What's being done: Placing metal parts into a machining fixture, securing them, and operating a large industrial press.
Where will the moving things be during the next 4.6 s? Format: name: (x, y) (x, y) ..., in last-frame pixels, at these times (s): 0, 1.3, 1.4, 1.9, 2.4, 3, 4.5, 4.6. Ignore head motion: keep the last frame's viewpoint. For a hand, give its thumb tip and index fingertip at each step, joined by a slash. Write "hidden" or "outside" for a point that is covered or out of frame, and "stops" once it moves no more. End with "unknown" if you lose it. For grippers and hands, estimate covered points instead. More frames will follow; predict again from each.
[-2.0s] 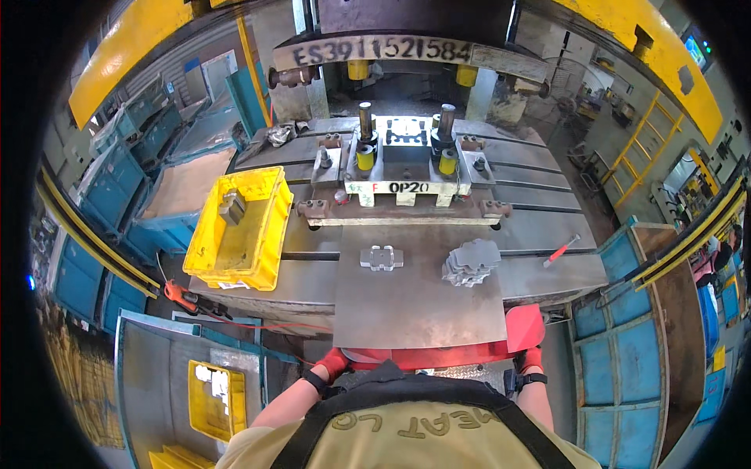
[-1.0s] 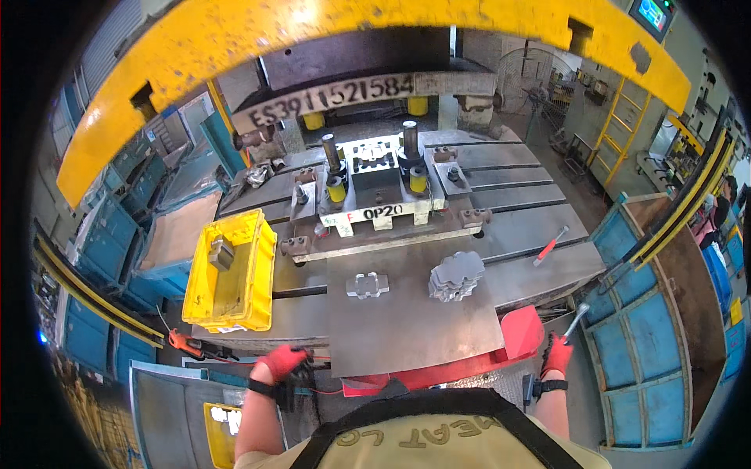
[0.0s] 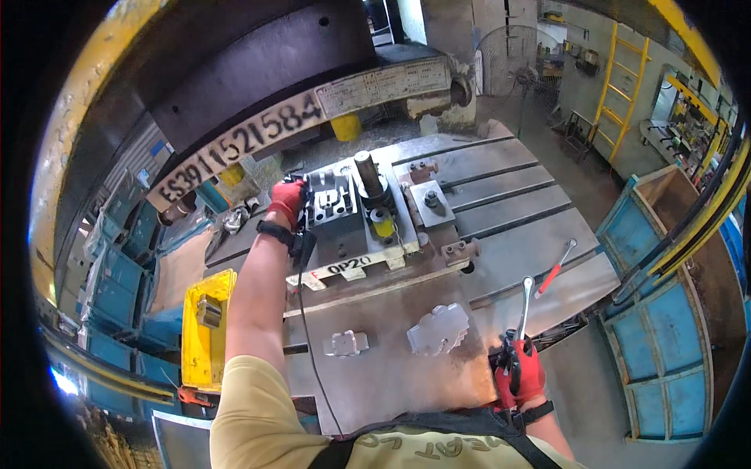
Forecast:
metal pickup wand with red handle: (523, 321) (490, 377) (492, 379) (489, 376) (490, 379) (459, 381) (418, 364) (419, 362)
small stack of stamped metal plates: (346, 345) (346, 345) (346, 345) (357, 351) (361, 377) (210, 356) (201, 298) (203, 298)
notched metal plate: (327, 196) (344, 344) (345, 346) (354, 351) (358, 377) (201, 361) hidden hidden
left hand: (314, 187)/(315, 189) (333, 350)/(309, 341) (336, 350)/(313, 339) (353, 357)/(336, 337) (352, 389)/(349, 371) (206, 372)/(188, 361) (194, 298)/(199, 301) (197, 299)/(200, 301)
right hand: (517, 356)/(519, 345) (484, 402)/(485, 390) (486, 404)/(488, 391) (482, 405)/(487, 392) (484, 404)/(486, 394) (448, 402)/(452, 386) (416, 393)/(422, 377) (416, 392)/(423, 376)

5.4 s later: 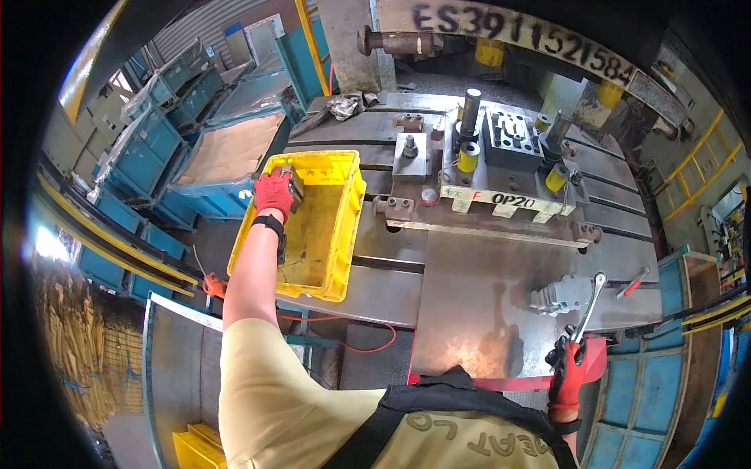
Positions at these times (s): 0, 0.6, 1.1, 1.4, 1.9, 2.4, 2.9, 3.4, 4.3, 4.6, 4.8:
metal pickup wand with red handle: (587, 315) (602, 320) (624, 306) (613, 319) (617, 312) (575, 169) (578, 153) (641, 358) hidden hidden hidden
notched metal plate: hidden hidden hidden (591, 288) (586, 279) (529, 133) (517, 129) stops
left hand: (296, 196)/(291, 174) (285, 209)/(273, 189) (347, 288)/(348, 268) (396, 326)/(394, 310) (416, 326)/(416, 311) (368, 352)/(366, 342) (387, 349)/(377, 343) (440, 379)/(439, 373) (436, 370)/(443, 365) (440, 373)/(447, 367) (434, 377)/(440, 372)
right hand: (575, 345)/(581, 330) (590, 348)/(590, 334) (624, 339)/(615, 332) (622, 345)/(614, 345) (624, 341)/(616, 345) (587, 183)/(573, 195) (590, 179)/(579, 189) (631, 360)/(629, 360) (599, 372)/(594, 374) (599, 372)/(594, 376) (598, 377)/(593, 380)

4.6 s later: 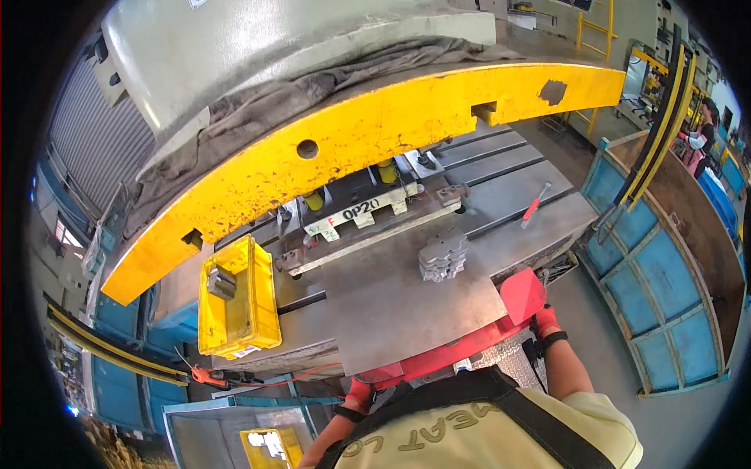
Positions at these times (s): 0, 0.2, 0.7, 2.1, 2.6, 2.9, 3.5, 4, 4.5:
metal pickup wand with red handle: hidden hidden (539, 221) (483, 236) (481, 260) (476, 259) (417, 207) (349, 163) (352, 162)
notched metal plate: (339, 156) (339, 156) (339, 156) (378, 286) stops
notched metal plate: hidden hidden hidden hidden (437, 242) (437, 242) (384, 182) (333, 154) (337, 157)
left hand: (376, 369)/(384, 363) (371, 374)/(379, 369) (299, 233)/(305, 230) (368, 292)/(362, 281) (342, 321)/(333, 309) (320, 351)/(317, 345) (322, 363)/(319, 359) (321, 384)/(314, 382) (328, 379)/(321, 377)
right hand: (544, 300)/(546, 307) (543, 305)/(544, 311) (545, 246)/(555, 238) (496, 269)/(495, 255) (501, 281)/(494, 283) (499, 279)/(492, 282) (436, 234)/(428, 236) (356, 172)/(356, 183) (360, 164)/(364, 189)

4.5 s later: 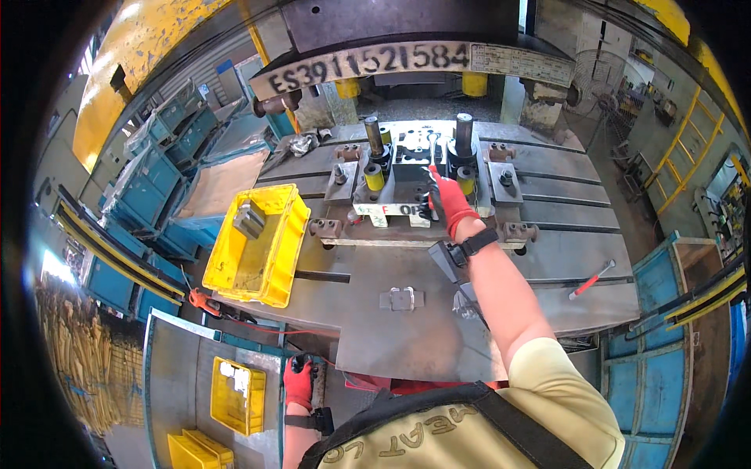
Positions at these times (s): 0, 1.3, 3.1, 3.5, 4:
metal pickup wand with red handle: (433, 161) hidden (578, 303) (562, 286) (554, 281)
notched metal plate: (415, 144) (415, 144) (415, 144) (420, 142) (424, 158)
left hand: (317, 364)/(311, 359) (368, 391)/(373, 376) (346, 206)/(352, 202) (410, 143)/(399, 137) (400, 155)/(404, 158)
right hand: (440, 168)/(434, 195) (549, 383)/(542, 386) (577, 335)/(586, 330) (557, 320)/(562, 305) (551, 319)/(555, 302)

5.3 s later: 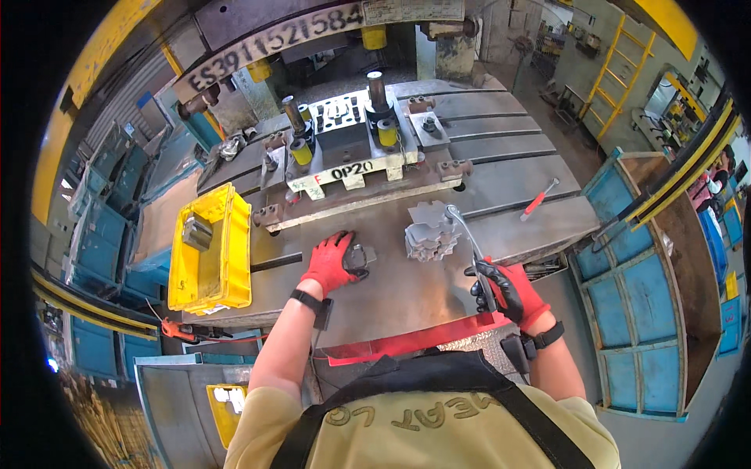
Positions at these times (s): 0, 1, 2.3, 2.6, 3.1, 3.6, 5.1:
metal pickup wand with red handle: (474, 246) (349, 118) hidden hidden hidden (535, 216) (485, 236)
notched metal plate: (431, 216) (332, 109) (337, 111) (337, 111) (337, 111) (337, 111) (356, 257)
left hand: (365, 276)/(360, 237) (300, 347)/(300, 345) (348, 348)/(350, 340) (342, 341)/(346, 337) (335, 353)/(339, 343) (284, 187)/(291, 183) (349, 266)/(332, 247)
right hand: (497, 273)/(487, 279) (354, 131)/(359, 150) (527, 302)/(527, 302) (529, 303)/(528, 308) (536, 304)/(532, 311) (536, 241)/(544, 232) (490, 273)/(485, 268)

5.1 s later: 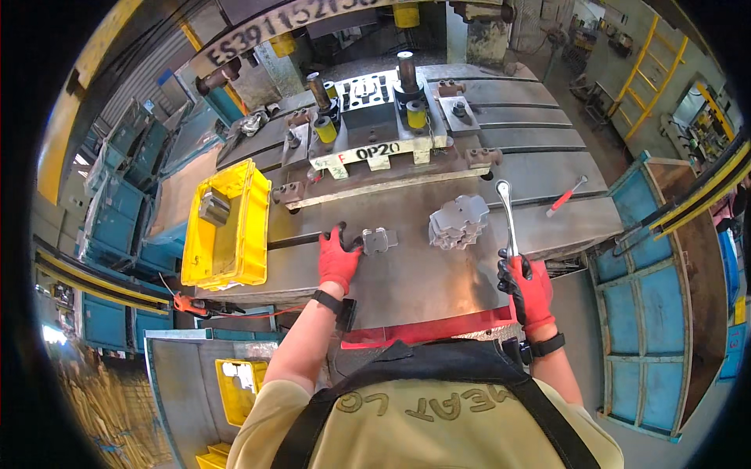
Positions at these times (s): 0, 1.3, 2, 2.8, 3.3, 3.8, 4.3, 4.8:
metal pickup wand with red handle: (512, 230) (389, 102) (375, 100) (595, 181) hidden hidden hidden (602, 273)
notched metal plate: (462, 211) (364, 81) (361, 86) stops
left hand: (369, 250)/(353, 229) (294, 286)/(293, 281) (318, 324)/(316, 320) (355, 340)/(358, 332) (369, 351)/(373, 339) (363, 329)/(367, 322) (365, 333)/(371, 321) (294, 289)/(298, 291)
right hand: (514, 269)/(509, 263) (403, 120)/(395, 135) (379, 112)/(383, 129) (585, 199)/(575, 198) (535, 307)/(536, 304) (548, 299)/(547, 301) (547, 299)/(544, 303) (583, 282)/(586, 283)

